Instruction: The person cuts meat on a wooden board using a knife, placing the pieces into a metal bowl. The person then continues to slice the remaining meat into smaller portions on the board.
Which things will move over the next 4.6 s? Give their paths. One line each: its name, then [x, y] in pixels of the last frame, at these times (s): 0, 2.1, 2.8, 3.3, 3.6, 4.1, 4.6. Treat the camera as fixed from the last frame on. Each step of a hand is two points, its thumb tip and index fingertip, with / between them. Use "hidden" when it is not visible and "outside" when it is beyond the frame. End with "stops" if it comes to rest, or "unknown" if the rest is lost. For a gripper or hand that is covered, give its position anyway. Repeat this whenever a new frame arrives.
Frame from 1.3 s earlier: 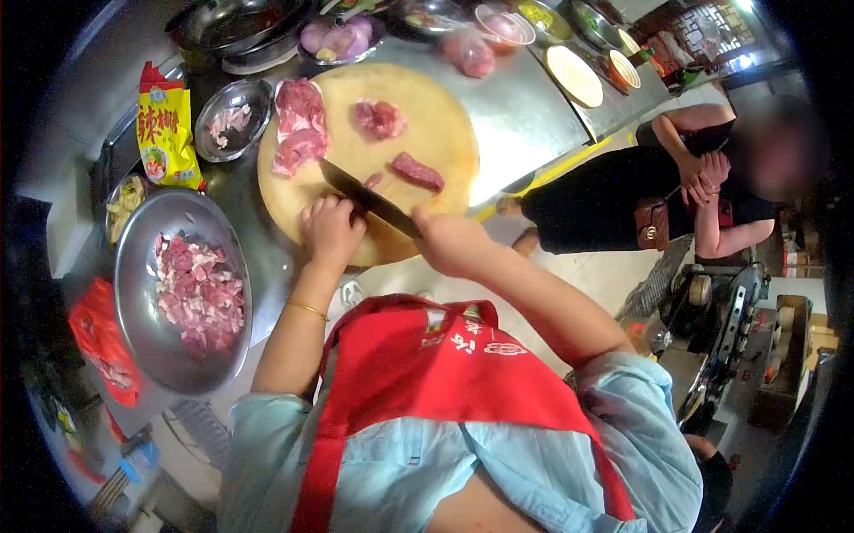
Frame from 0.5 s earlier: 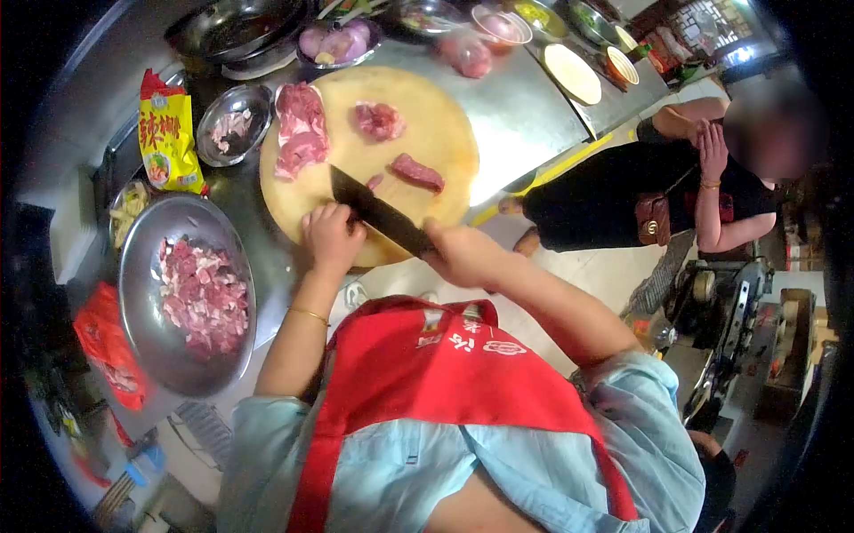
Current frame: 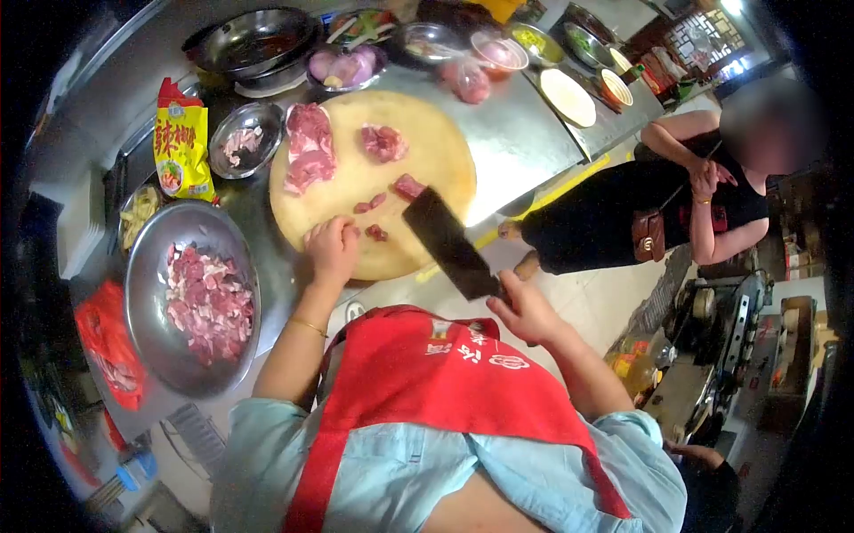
dark cleaver with wooden handle: [448, 243] [497, 204] [502, 190] [496, 186] [490, 180] [468, 170] [483, 169]
narrow strip of lean raw meat: [410, 187] [410, 187] [418, 200] [412, 199] [397, 192] [384, 217] [378, 215]
left hand: [352, 230]/[349, 220] [304, 225]/[301, 206] [417, 211]/[419, 192] [425, 211]/[414, 198] [390, 177]/[394, 173] [380, 204]/[380, 205] [402, 233]/[381, 206]
right hand: [493, 301]/[499, 289] [507, 263]/[507, 249] [512, 242]/[508, 233] [510, 238]/[512, 230] [511, 234]/[510, 228] [493, 216]/[487, 218] [505, 224]/[501, 218]

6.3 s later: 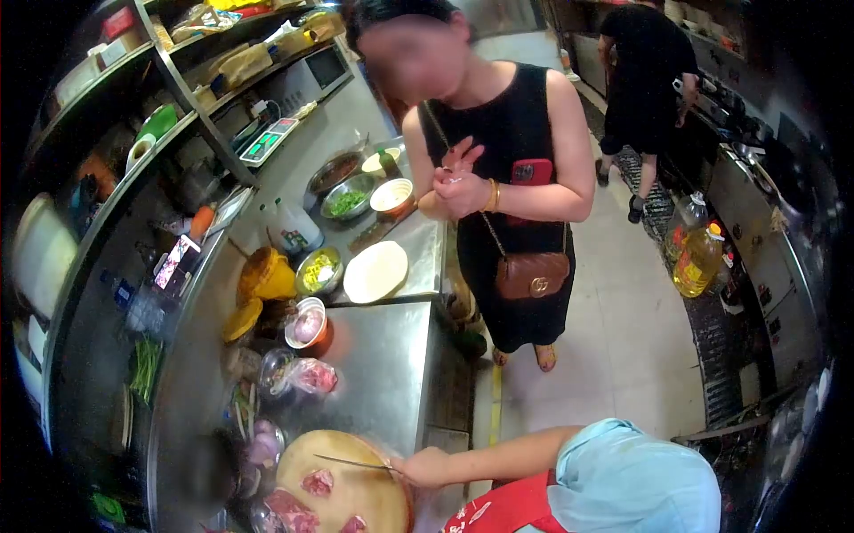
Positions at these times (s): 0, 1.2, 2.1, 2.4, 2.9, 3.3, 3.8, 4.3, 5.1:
dark cleaver with wooden handle: [355, 462] outside outside outside [341, 527] [346, 501] [344, 482] [355, 439] [342, 454]
left hand: [359, 531]/[329, 530] outside outside/[355, 529] outside/[350, 531] outside/[347, 532] outside [361, 530]/[357, 527] [357, 504]/[349, 500] [370, 527]/[358, 516]
right hand: [403, 474]/[388, 460] [358, 520]/[349, 515] [354, 506]/[347, 506] [356, 509]/[349, 508] [364, 504]/[355, 501] [377, 487]/[366, 480] [376, 486]/[376, 478] [389, 459]/[388, 442] [381, 470]/[383, 457]

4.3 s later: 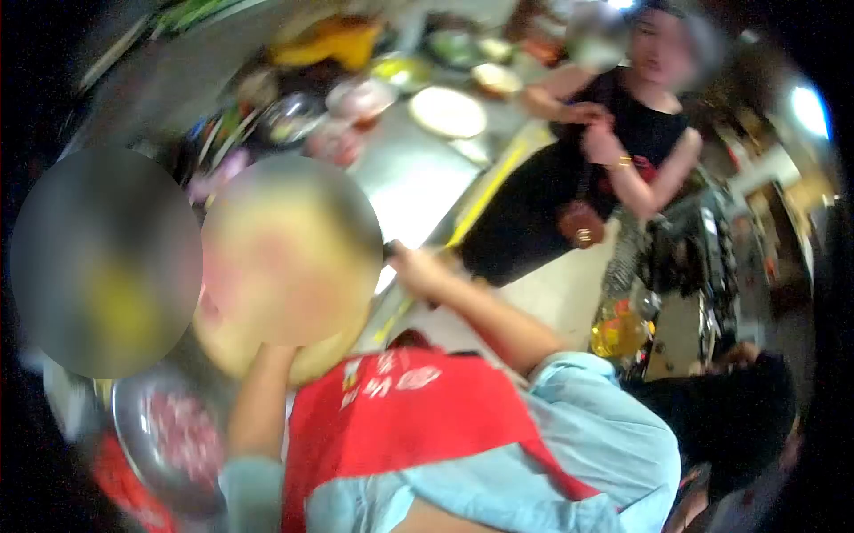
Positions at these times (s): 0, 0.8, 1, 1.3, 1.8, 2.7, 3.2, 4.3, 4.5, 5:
dark cleaver with wooden handle: [363, 224] [357, 228] [356, 229] [357, 228] [357, 227] [351, 230] [348, 228] [310, 304] [316, 305] [331, 300]
narrow strip of lean raw meat: [306, 325] [316, 321] [312, 316] [306, 301] [292, 310] [300, 318] [300, 308] [293, 307] stops
left hand: [337, 295]/[326, 285] [318, 332]/[313, 311] [310, 324]/[305, 309] [310, 315]/[296, 293] [293, 319]/[283, 321] [302, 332]/[282, 312] [309, 312]/[295, 295] [294, 310]/[283, 306] stops
right hand: [386, 264]/[392, 248] [387, 270]/[396, 257] [388, 271]/[396, 258] [387, 270]/[397, 257] [389, 268]/[392, 256] [387, 272]/[397, 259] [386, 273]/[396, 261] [375, 337]/[373, 319] [383, 331]/[377, 316] [392, 319]/[386, 303]

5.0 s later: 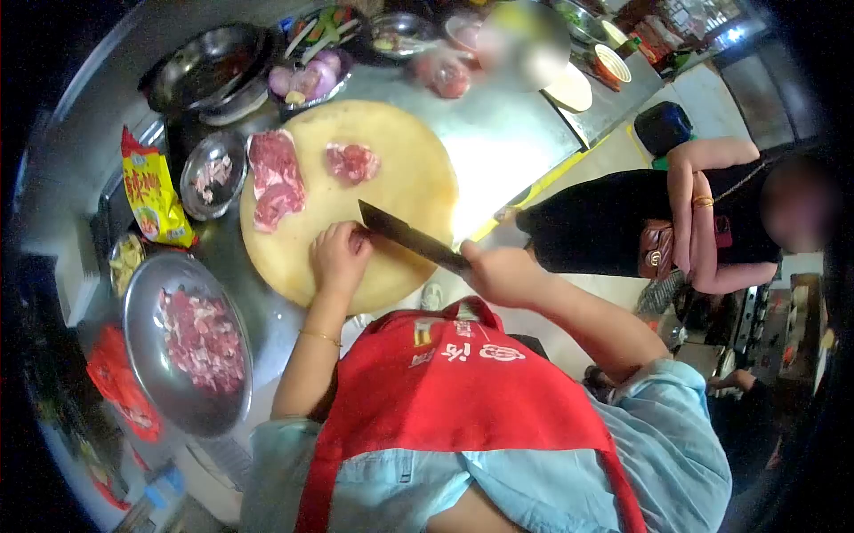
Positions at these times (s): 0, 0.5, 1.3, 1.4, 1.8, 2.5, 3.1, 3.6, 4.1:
dark cleaver with wooden handle: [412, 239] [442, 185] [448, 185] [447, 184] [407, 219] [443, 227] [437, 220] [384, 244] [393, 240]
narrow strip of lean raw meat: [359, 239] [364, 218] [390, 214] [368, 225] [355, 247] stops
left hand: [365, 243]/[354, 230] [371, 230]/[369, 217] [393, 230]/[404, 197] [378, 243]/[373, 211] [360, 260]/[342, 238] [377, 251]/[361, 239] [360, 258]/[348, 248] [351, 257]/[344, 241] [358, 249]/[352, 244]
right hand: [474, 276]/[471, 258] [463, 241]/[473, 223] [472, 249]/[474, 234] [475, 250]/[482, 236] [466, 266]/[472, 249] [472, 279]/[474, 259] [486, 279]/[485, 258] [463, 289]/[456, 271] [458, 274]/[454, 258]

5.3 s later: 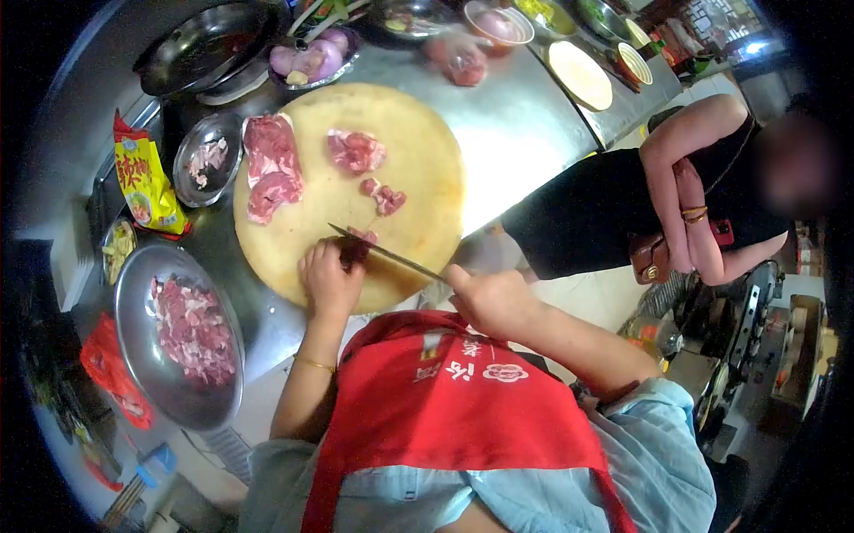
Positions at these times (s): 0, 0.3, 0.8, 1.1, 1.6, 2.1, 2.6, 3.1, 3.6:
dark cleaver with wooden handle: [387, 253] [327, 225] [378, 265] [322, 231] [444, 237] [474, 232] [397, 276] [367, 297] [443, 250]
narrow strip of lean raw meat: [354, 249] [351, 247] [347, 261] [350, 264] [348, 265] [346, 266] [345, 267] [345, 276] hidden
left hand: [354, 261]/[342, 248] [354, 263]/[344, 258] [347, 266]/[338, 258] [352, 271]/[344, 262] [353, 260]/[346, 259] [262, 207]/[241, 169] [347, 282]/[338, 257] [344, 281]/[338, 271] [364, 229]/[362, 221]
right hand: [462, 302]/[462, 283] [415, 271]/[409, 255] [455, 310]/[459, 291] [388, 273]/[383, 255] [475, 302]/[482, 280] [487, 299]/[496, 286] [452, 338]/[465, 324] [421, 351]/[431, 332] [469, 306]/[474, 296]

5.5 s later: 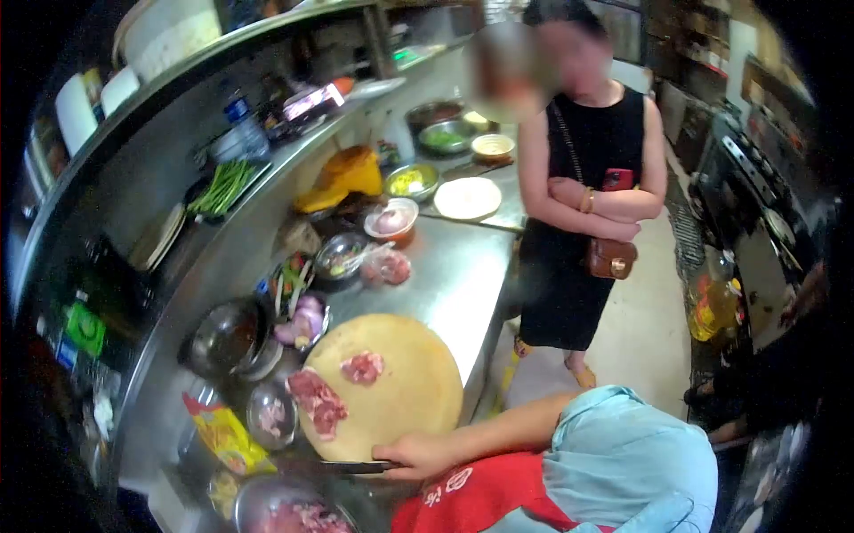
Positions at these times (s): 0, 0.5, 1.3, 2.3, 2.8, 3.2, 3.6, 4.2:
dark cleaver with wooden handle: [336, 466] [360, 439] [407, 380] [407, 380] [407, 380] [382, 385] [387, 396] [442, 343]

